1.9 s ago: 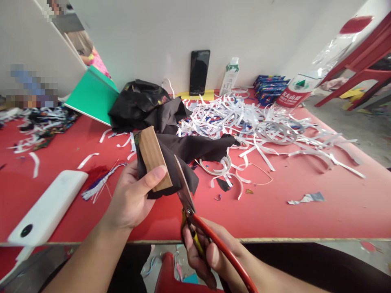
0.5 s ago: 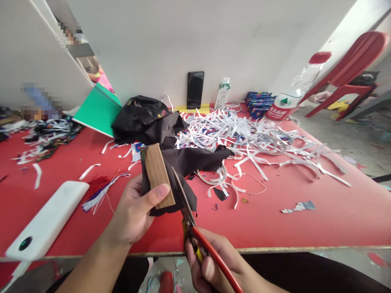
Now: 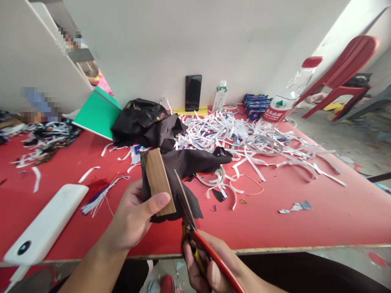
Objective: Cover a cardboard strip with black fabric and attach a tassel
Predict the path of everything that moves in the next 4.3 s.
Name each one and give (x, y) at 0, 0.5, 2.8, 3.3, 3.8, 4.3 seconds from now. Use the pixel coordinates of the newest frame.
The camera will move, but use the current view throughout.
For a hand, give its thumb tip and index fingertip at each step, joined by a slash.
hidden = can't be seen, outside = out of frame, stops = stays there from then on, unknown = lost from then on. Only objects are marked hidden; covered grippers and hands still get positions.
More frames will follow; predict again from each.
red-handled scissors: (190, 227) (192, 227) (199, 223) (189, 227) (189, 233) (183, 232)
cardboard strip with black fabric backing: (159, 181) (163, 185) (174, 201) (155, 199) (163, 210) (157, 215)
left hand: (171, 190)/(171, 183) (174, 196)/(174, 189) (190, 221)/(190, 211) (144, 170)/(145, 194) (147, 188)/(153, 185) (169, 191)/(158, 175)
right hand: (212, 275)/(188, 265) (206, 262)/(194, 262) (220, 260)/(194, 259) (208, 264)/(188, 264) (210, 280)/(181, 270) (189, 247)/(179, 279)

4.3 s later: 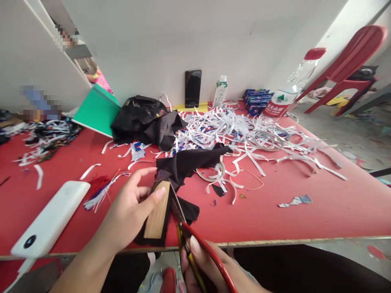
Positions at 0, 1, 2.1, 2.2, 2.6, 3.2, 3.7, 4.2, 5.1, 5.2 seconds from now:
red-handled scissors: (183, 225) (171, 241) (162, 238) (162, 239) (165, 241) (171, 238) (169, 236) (171, 235) (189, 216) (193, 216)
cardboard strip with black fabric backing: (158, 210) (141, 223) (139, 225) (140, 227) (141, 231) (140, 247) (141, 231) (145, 234) (145, 216) (143, 214)
long black fabric piece: (186, 163) (182, 167) (171, 167) (172, 168) (171, 167) (176, 169) (175, 170) (176, 169) stops
left hand: (169, 186)/(158, 171) (152, 185)/(149, 180) (116, 179)/(130, 167) (117, 180)/(131, 168) (117, 185)/(130, 172) (124, 189)/(138, 176) (120, 178)/(131, 188) (118, 182)/(126, 179) (154, 192)/(157, 191) (157, 197)/(159, 201)
right hand: (189, 240)/(180, 271) (171, 261)/(170, 278) (170, 271)/(165, 276) (168, 274)/(165, 277) (171, 279)/(160, 282) (177, 286)/(160, 266) (172, 275)/(162, 265) (173, 279)/(166, 265) (194, 237)/(192, 239) (199, 242)/(197, 239)

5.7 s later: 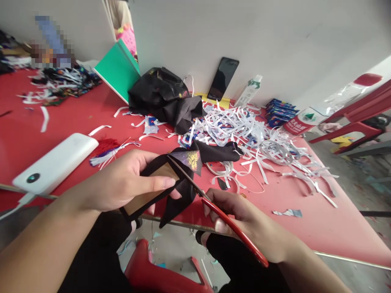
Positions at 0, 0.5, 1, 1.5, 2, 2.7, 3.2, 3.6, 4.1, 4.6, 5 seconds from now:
red-handled scissors: (205, 198) (205, 199) (201, 197) (200, 197) (201, 201) (221, 167) (246, 171) (307, 155) (301, 169) stops
cardboard strip with black fabric backing: (152, 189) (150, 188) (151, 191) (153, 197) (153, 200) (166, 179) (173, 138) (192, 148) (226, 167) (239, 171) (233, 135)
long black fabric piece: (197, 159) (196, 158) (196, 157) (195, 157) (196, 156) (195, 159) (199, 143) (182, 139) (152, 132) stops
left hand: (179, 179)/(181, 175) (177, 179)/(179, 183) (181, 184)/(180, 190) (182, 191)/(184, 188) (183, 198)/(186, 194) (186, 195)/(176, 166) (199, 155)/(197, 155) unknown
right hand: (208, 222)/(211, 220) (205, 224)/(204, 219) (198, 223)/(203, 221) (199, 224)/(201, 222) (199, 228)/(196, 220) (221, 181)/(215, 192) (235, 179)/(235, 178) (298, 167)/(304, 171) (230, 179)/(220, 181) (260, 154)/(251, 158) (245, 157)/(239, 151)

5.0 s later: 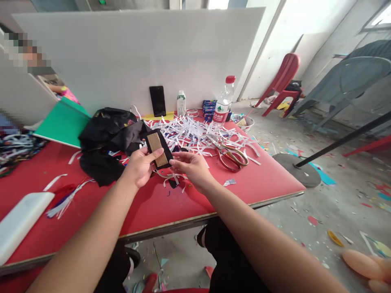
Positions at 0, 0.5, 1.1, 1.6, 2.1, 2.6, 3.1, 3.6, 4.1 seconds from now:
red-handled scissors: (224, 151) (224, 151) (227, 149) (224, 140) (168, 179) (194, 157) (191, 158) (196, 155) (193, 156)
cardboard strip with black fabric backing: (158, 149) (140, 162) (141, 157) (139, 156) (122, 152) (161, 174) (173, 179) (178, 174) (176, 171)
left hand: (168, 150)/(163, 149) (152, 163)/(151, 158) (150, 165)/(150, 159) (149, 164)/(149, 165) (139, 159)/(138, 155) (157, 176)/(165, 185) (172, 182)/(176, 194) (169, 177)/(176, 178) (166, 184)/(171, 168)
right hand: (168, 162)/(171, 157) (166, 167)/(169, 168) (225, 158)/(229, 155) (223, 150)/(226, 153) (158, 199)/(168, 188) (169, 185)/(175, 169) (171, 174)/(175, 174) (175, 170)/(181, 174) (172, 170)/(181, 174)

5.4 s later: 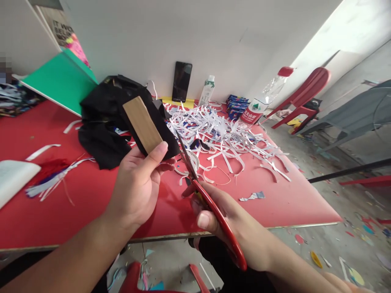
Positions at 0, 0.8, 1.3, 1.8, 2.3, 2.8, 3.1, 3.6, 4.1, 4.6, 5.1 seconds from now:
cardboard strip with black fabric backing: (144, 125) (147, 128) (147, 128) (150, 127) (153, 129) (152, 128) (152, 127) (158, 130) (163, 133) (168, 136) (171, 138)
left hand: (169, 141)/(163, 142) (172, 144)/(168, 142) (171, 144)/(170, 140) (173, 145)/(172, 142) (177, 147)/(173, 141) (177, 146)/(172, 140) (175, 146)/(172, 140) (182, 152)/(174, 146) (188, 156)/(180, 147) (191, 159)/(183, 151) (193, 162)/(186, 153)
right hand: (190, 213)/(178, 192) (185, 202)/(191, 208) (182, 202)/(189, 209) (185, 202)/(192, 211) (188, 201)/(187, 210) (183, 203)/(189, 213) (194, 207)/(192, 216) (190, 203)/(190, 213) (194, 204)/(190, 213) (197, 205)/(190, 212) (196, 204)/(191, 210)

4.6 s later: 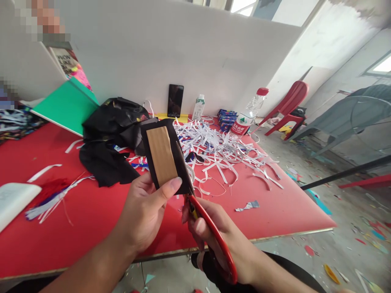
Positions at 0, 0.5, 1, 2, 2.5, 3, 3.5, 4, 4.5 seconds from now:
red-handled scissors: (191, 198) (193, 196) (195, 195) (201, 193) (203, 191) (201, 190) (198, 192) (201, 193) (214, 191)
cardboard strip with black fabric backing: (162, 156) (165, 158) (170, 162) (176, 168) (176, 170) (168, 165) (173, 170) (172, 171) (161, 162)
left hand: (183, 176)/(176, 168) (185, 179)/(179, 170) (187, 183)/(184, 176) (191, 190)/(190, 181) (190, 190)/(190, 181) (184, 186)/(184, 178) (189, 189)/(186, 185) (188, 191)/(188, 186) (180, 178)/(174, 171)
right hand: (189, 219)/(187, 226) (189, 217)/(187, 223) (193, 215)/(190, 223) (199, 210)/(191, 219) (209, 212)/(196, 217) (203, 212)/(189, 213) (200, 210)/(181, 212) (203, 216)/(187, 220) (193, 208)/(196, 201)

